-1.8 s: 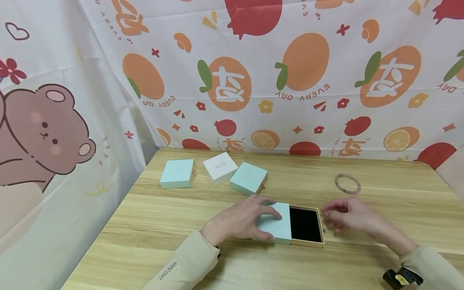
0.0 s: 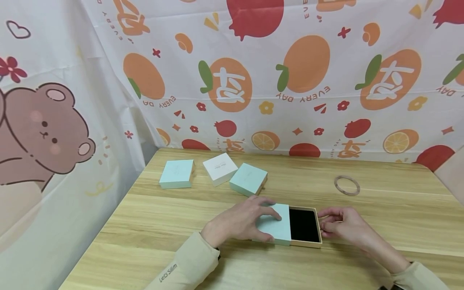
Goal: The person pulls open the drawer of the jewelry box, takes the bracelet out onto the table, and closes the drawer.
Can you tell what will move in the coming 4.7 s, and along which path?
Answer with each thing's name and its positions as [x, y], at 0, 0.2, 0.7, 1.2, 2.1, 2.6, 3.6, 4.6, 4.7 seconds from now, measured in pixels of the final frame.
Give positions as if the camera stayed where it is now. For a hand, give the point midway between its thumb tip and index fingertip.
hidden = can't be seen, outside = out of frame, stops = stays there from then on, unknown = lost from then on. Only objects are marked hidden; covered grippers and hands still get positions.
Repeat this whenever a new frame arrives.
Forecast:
right hand: [307, 224] [306, 225] [304, 223] [302, 222] [300, 221] [298, 221] [292, 221] [289, 220] [288, 220]

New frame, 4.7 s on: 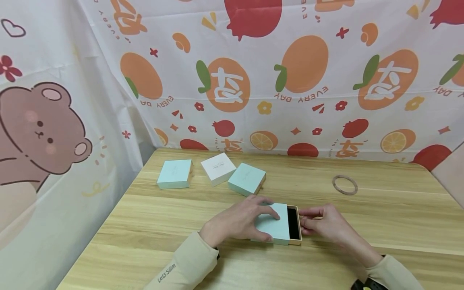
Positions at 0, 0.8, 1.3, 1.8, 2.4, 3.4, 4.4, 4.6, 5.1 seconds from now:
right hand: [287, 220] [283, 220] [282, 220] [282, 220] [279, 221] [277, 220] [279, 218] [289, 216] [311, 218]

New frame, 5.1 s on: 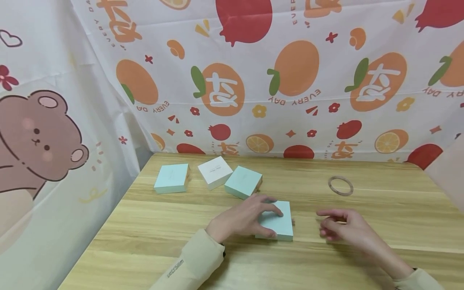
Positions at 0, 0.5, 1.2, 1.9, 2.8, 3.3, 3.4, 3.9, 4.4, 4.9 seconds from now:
mint green jewelry box: [276, 221] [282, 212] [286, 209] [299, 197] [306, 190] [308, 187] [309, 187] [311, 185] [313, 183] [314, 183]
left hand: [267, 227] [275, 219] [270, 220] [284, 205] [292, 198] [294, 195] [295, 195] [297, 191] [301, 188] [302, 188]
right hand: [307, 219] [315, 221] [315, 219] [322, 219] [326, 221] stops

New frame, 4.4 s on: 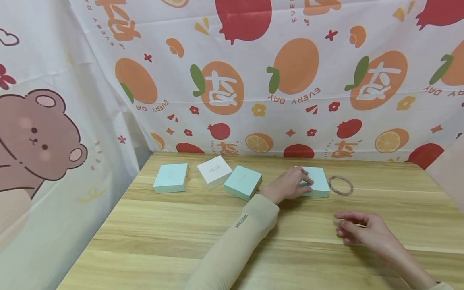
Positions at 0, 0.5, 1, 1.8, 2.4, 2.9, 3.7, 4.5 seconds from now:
mint green jewelry box: [243, 183] [243, 183] [243, 183] [243, 183] [243, 183] [244, 185] [247, 200] [249, 210]
left hand: [301, 188] [302, 188] [304, 189] [266, 198] [233, 200] [233, 203] [238, 221] [237, 218]
right hand: [327, 222] [327, 221] [328, 222] [324, 222] [321, 221] [320, 222] [319, 223] [312, 222]

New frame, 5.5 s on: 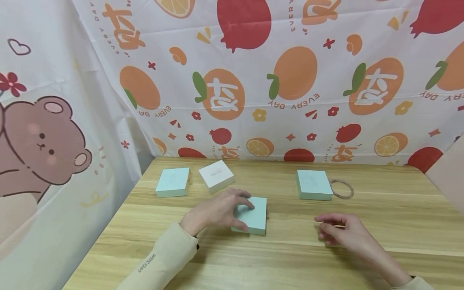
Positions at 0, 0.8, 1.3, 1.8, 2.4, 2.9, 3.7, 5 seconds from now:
mint green jewelry box: [249, 215] [251, 223] [252, 226] [252, 226] [252, 230] stops
left hand: [238, 221] [239, 230] [240, 233] [240, 234] [241, 238] stops
right hand: [306, 225] [275, 228] [260, 227] [257, 228] [257, 230] [258, 231] stops

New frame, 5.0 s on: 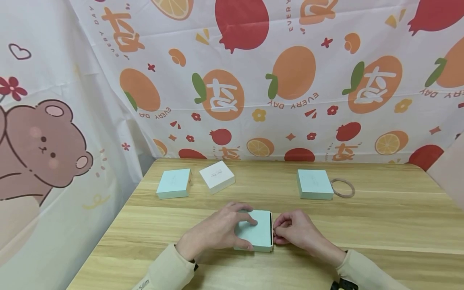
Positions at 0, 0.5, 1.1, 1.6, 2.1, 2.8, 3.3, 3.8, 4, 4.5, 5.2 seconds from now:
right hand: [262, 232] [263, 232] [264, 232] [265, 233] [266, 232] [268, 233] [269, 233] [270, 233] stops

